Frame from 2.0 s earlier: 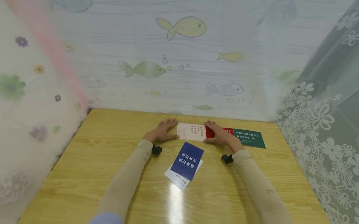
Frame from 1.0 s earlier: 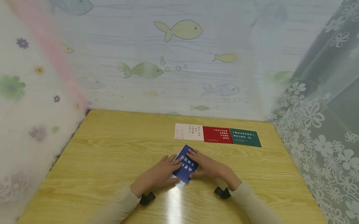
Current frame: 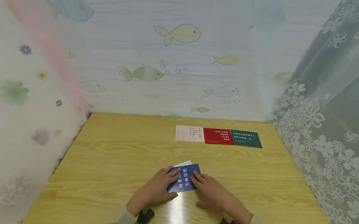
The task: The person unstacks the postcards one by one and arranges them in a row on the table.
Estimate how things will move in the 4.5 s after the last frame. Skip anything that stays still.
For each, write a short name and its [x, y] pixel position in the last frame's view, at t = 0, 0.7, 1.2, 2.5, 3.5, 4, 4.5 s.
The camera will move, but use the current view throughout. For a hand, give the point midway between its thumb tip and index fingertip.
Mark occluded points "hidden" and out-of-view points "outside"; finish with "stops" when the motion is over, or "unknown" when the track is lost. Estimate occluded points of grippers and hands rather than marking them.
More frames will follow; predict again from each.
blue postcard: [183, 178] [183, 179] [183, 180] [182, 184] [183, 181] [181, 176] [178, 171]
white postcard: [181, 168] [176, 177] stops
left hand: [178, 183] [168, 177] [167, 180] [167, 179] [167, 179] [164, 175] [159, 171]
right hand: [191, 192] [199, 178] [198, 179] [194, 185] [195, 181] [196, 175] [193, 170]

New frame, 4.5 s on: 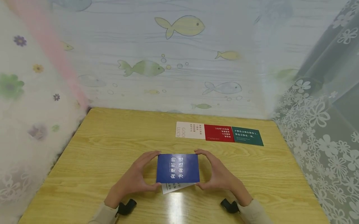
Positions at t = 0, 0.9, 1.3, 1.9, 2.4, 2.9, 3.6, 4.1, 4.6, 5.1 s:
blue postcard: [178, 169] [170, 162] [168, 157] [163, 151] [161, 144] [160, 135] [160, 129] stops
left hand: [159, 168] [152, 163] [149, 159] [146, 152] [145, 144] [145, 135] [146, 128] stops
right hand: [194, 168] [187, 160] [183, 156] [178, 150] [175, 143] [174, 135] [172, 129] stops

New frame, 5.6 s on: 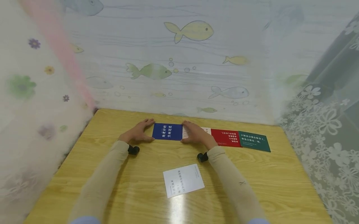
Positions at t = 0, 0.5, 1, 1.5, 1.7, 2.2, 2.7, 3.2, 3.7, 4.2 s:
left hand: [153, 130] [154, 133] [162, 153] [166, 171] [168, 176] [167, 181] [167, 184] stops
right hand: [180, 132] [178, 133] [182, 150] [187, 171] [191, 175] [194, 178] [196, 182] stops

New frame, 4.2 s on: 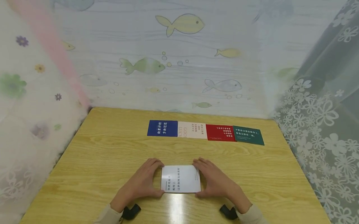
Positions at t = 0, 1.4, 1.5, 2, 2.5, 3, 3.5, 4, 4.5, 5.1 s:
white postcard: [181, 179] [181, 174] [181, 174] [178, 171] [172, 166] [164, 160] [154, 151] [143, 137] [136, 128] [132, 125]
left hand: [163, 180] [161, 175] [161, 175] [157, 171] [152, 168] [145, 162] [136, 152] [127, 138] [120, 128] [116, 125]
right hand: [192, 179] [194, 173] [194, 173] [194, 170] [188, 165] [180, 158] [169, 149] [158, 137] [149, 127] [143, 125]

